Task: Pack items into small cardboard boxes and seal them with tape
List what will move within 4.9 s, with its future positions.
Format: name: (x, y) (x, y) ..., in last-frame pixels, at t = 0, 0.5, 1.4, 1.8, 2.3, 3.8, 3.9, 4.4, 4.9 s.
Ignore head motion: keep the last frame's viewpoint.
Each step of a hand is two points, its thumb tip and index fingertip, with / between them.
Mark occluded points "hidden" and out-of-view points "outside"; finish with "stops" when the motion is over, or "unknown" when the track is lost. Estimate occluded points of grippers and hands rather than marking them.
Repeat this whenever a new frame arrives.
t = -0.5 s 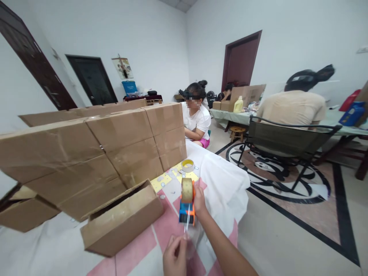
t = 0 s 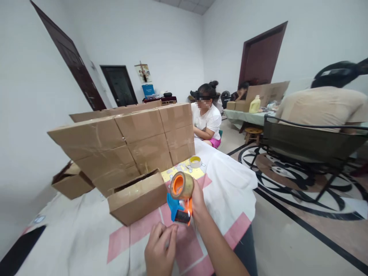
orange and blue tape dispenser: (181, 197) (180, 202) (196, 185) stops
strip of clear tape: (176, 224) (180, 229) (115, 236) (120, 226) (109, 199) (118, 191) (121, 194) (124, 192) (124, 189)
left hand: (174, 229)/(177, 230) (170, 228)/(173, 230) (125, 218)/(101, 210) (137, 218)/(117, 205) (135, 205)/(126, 183) (135, 206)/(130, 187) (135, 206)/(134, 189) (133, 207)/(138, 191) (138, 205)/(142, 188)
right hand: (190, 176)/(185, 178) (184, 179)/(180, 185) (204, 171)/(205, 169) (141, 205)/(139, 209) (129, 186)/(137, 186) (135, 175)/(139, 180) (136, 178)/(139, 182) (141, 176)/(147, 167) (190, 165)/(187, 165)

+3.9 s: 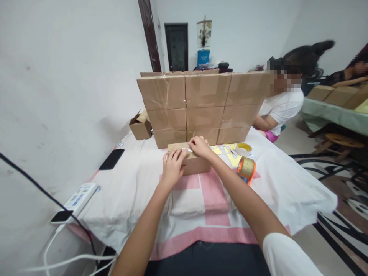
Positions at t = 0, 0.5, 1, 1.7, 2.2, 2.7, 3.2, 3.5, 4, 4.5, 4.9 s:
small cardboard box: (189, 159) (189, 158) (190, 156) (185, 157) (185, 159) (188, 162) (181, 163) stops
small white sticker: hidden hidden (236, 151) (225, 146) (202, 159) (204, 166) (201, 177) (201, 178) (200, 178) hidden hidden
left hand: (184, 165)/(186, 151) (183, 164)/(189, 154) (187, 165)/(193, 153) (182, 163)/(183, 153) (171, 161)/(173, 154) (174, 161)/(175, 156) (202, 182)/(189, 169) (199, 179)/(189, 168) stops
right hand: (189, 142)/(189, 147) (192, 142)/(198, 136) (238, 151)/(235, 151) (224, 149)/(223, 150) (202, 159)/(204, 160) (204, 165)/(208, 161) (200, 177)/(198, 162) (201, 176)/(198, 162) (201, 176)/(198, 165) (200, 177)/(199, 166) (200, 179)/(199, 167)

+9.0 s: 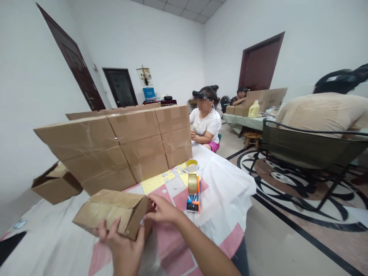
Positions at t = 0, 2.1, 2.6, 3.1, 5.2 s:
small cardboard box: (112, 215) (204, 149) stops
small cardboard box: (56, 184) (58, 178) (54, 178) (49, 178) (126, 241)
green and white drink carton: hidden (82, 175) (82, 175) (81, 171) (174, 219)
left hand: (146, 220)/(122, 215) (68, 187)/(28, 194) unknown
right hand: (143, 220)/(144, 205) (82, 200)/(85, 204) unknown

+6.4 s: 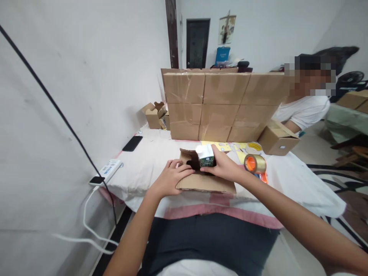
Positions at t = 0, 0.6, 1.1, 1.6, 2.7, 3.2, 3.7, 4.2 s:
orange and blue tape dispenser: (256, 167) (256, 167) (256, 167) (256, 167) (248, 173) (248, 173) (243, 175) (245, 174)
small cardboard box: (204, 173) (197, 163) (195, 157) (204, 154) (210, 163) (214, 167) (227, 167) (227, 167)
green and white drink carton: (206, 157) (202, 176) (195, 174) (201, 168) hidden hidden hidden hidden
left hand: (184, 188)/(195, 172) (181, 183)/(182, 180) (181, 180)/(183, 179) (184, 180)/(185, 173) (197, 168)/(199, 156) (203, 167)/(204, 157) (242, 181)/(237, 178) (236, 182)/(228, 180)
right hand: (201, 169)/(204, 153) (210, 177)/(199, 168) (204, 175)/(198, 171) (227, 147)/(219, 144) (258, 166)/(252, 170) (263, 167)/(253, 164) (272, 173)/(254, 172) (271, 173)/(254, 172)

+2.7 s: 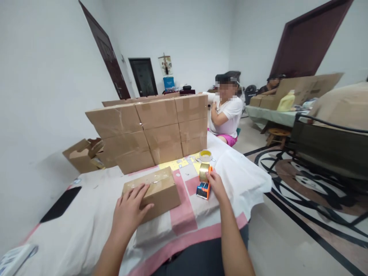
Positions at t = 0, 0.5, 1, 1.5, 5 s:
orange and blue tape dispenser: (204, 181) (204, 182) (198, 188) (201, 185) (203, 186)
left hand: (147, 202)/(147, 186) (150, 199)/(151, 187) (190, 197)/(190, 194) (186, 201)/(183, 200) (186, 209)/(186, 206)
right hand: (205, 173)/(203, 178) (206, 174)/(201, 172) (210, 178)/(200, 181) (211, 177)/(203, 181) (213, 178)/(207, 178)

